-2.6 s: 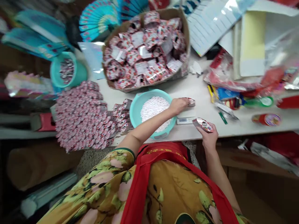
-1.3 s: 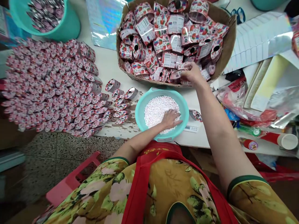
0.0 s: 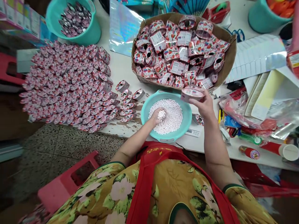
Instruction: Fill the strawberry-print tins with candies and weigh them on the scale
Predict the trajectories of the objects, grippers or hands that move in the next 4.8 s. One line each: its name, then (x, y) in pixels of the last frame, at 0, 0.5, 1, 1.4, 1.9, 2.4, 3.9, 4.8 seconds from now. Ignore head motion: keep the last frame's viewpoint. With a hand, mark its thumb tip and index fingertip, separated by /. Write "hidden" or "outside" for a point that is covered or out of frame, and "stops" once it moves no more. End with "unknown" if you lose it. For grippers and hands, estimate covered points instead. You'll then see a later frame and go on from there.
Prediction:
strawberry-print tin: (199, 119) (199, 119) (199, 119) (199, 119) (199, 119) (199, 119) (199, 120) (119, 81)
strawberry-print tin: (192, 94) (180, 120) (172, 120) (168, 119) (169, 117) (172, 116) (213, 145) (198, 121)
left hand: (163, 109)/(164, 111) (162, 110)/(162, 113) (166, 106)/(166, 111) (168, 105)/(166, 110) (169, 99)/(167, 108) (172, 98)/(170, 106) (194, 122)/(194, 124) (120, 80)/(118, 83)
right hand: (188, 100)/(193, 92) (181, 123)/(185, 114) (171, 123)/(171, 118) (166, 123)/(166, 117) (167, 121)/(168, 116) (169, 119)/(170, 113) (211, 146)/(215, 143) (177, 70)/(182, 62)

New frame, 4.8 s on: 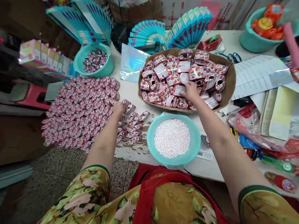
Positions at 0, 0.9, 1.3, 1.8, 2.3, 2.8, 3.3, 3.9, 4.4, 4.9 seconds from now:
strawberry-print tin: (206, 141) (206, 141) (206, 141) (206, 141) (206, 141) (206, 141) (206, 141) (206, 141) (208, 143) (170, 107)
strawberry-print tin: (180, 90) (181, 148) (190, 146) (175, 144) (177, 141) (180, 142) (183, 143) (189, 157) (233, 176) (208, 141)
left hand: (127, 104)/(125, 106) (179, 150)/(178, 149) (170, 132)/(169, 135) (173, 131)/(170, 135) (175, 124)/(172, 130) (182, 124)/(178, 129) (188, 127)/(182, 131) (172, 128)/(169, 133) (206, 147)/(209, 145) (169, 115)/(166, 115)
right hand: (180, 91)/(183, 84) (179, 149)/(182, 143) (186, 149)/(190, 140) (172, 149)/(172, 140) (174, 145)/(175, 139) (177, 145)/(179, 139) (178, 146)/(181, 139) (184, 161)/(187, 152) (229, 176)/(236, 174) (206, 144)/(213, 141)

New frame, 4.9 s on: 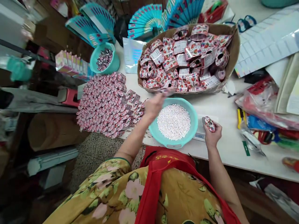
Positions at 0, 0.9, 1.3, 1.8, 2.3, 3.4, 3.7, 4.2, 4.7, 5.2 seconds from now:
strawberry-print tin: (167, 92) (131, 88) stops
strawberry-print tin: hidden (171, 78) (180, 127) (185, 123) (171, 127) (173, 122) (174, 120) (176, 121) (176, 123) (206, 139)
left hand: (164, 98)/(162, 99) (154, 109)/(155, 112) (180, 139)/(182, 135) (169, 122)/(168, 122) (161, 108)/(161, 116) (167, 106)/(166, 113) (169, 104)/(168, 109) (172, 102)/(169, 111) (174, 105)/(171, 114) (175, 119)/(173, 119)
right hand: (206, 126)/(216, 124) (167, 80)/(171, 72) (178, 130)/(184, 124) (183, 128)/(188, 121) (166, 133)/(171, 126) (169, 125)/(170, 120) (170, 123)/(172, 118) (171, 123)/(172, 118) (171, 126)/(173, 120) (198, 141)/(203, 133)

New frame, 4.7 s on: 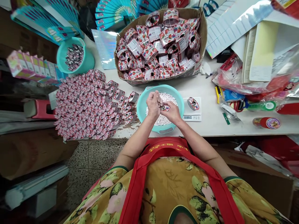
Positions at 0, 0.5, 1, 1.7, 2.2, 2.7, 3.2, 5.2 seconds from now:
strawberry-print tin: (193, 103) (193, 103) (193, 103) (193, 103) (190, 92) (131, 119) hidden hidden
strawberry-print tin: (164, 107) (192, 114) (224, 125) (225, 124) (208, 110) (195, 104) (195, 104) hidden
left hand: (158, 88)/(157, 97) (163, 104)/(162, 105) (191, 105)/(195, 104) (191, 100)/(189, 102) (185, 95)/(186, 96) (134, 123)/(132, 125) (172, 105)/(170, 106) unknown
right hand: (160, 111)/(161, 105) (186, 117)/(189, 110) (218, 125)/(224, 121) (220, 123)/(226, 120) (203, 112)/(210, 107) (212, 105)/(214, 104) unknown

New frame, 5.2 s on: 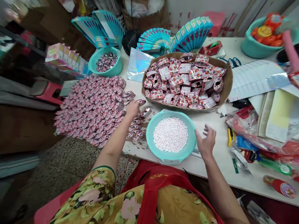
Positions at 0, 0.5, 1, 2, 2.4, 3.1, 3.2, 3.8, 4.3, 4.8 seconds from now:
strawberry-print tin: hidden (170, 97) (195, 124) (193, 140) (176, 140) (176, 139) (177, 138) (179, 138) (205, 141) (206, 140)
right hand: (195, 130)/(203, 124) (165, 92)/(172, 93) (189, 127)/(197, 120) (187, 144)/(191, 136) (173, 146)/(174, 141) (173, 144)/(175, 137) (174, 144)/(176, 137) (175, 141)/(176, 136) (205, 142)/(210, 139) (205, 118)/(213, 114)

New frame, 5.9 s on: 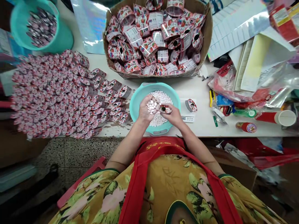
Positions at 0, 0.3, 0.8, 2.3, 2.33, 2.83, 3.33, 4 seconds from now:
strawberry-print tin: (165, 109) (161, 109) (163, 108) (201, 124) (204, 125) (216, 133) (216, 131) (208, 131)
left hand: (152, 93)/(153, 101) (156, 94)/(155, 99) (159, 89)/(158, 98) (177, 107)/(177, 108) (181, 107)/(181, 108) (191, 105)/(194, 106) (185, 101)/(190, 101) (191, 103)/(190, 104)
right hand: (162, 112)/(162, 104) (157, 113)/(158, 107) (159, 111)/(161, 106) (195, 125)/(201, 120) (198, 125)/(204, 121) (211, 133)/(217, 130) (212, 131)/(217, 129) (203, 129)/(211, 127)

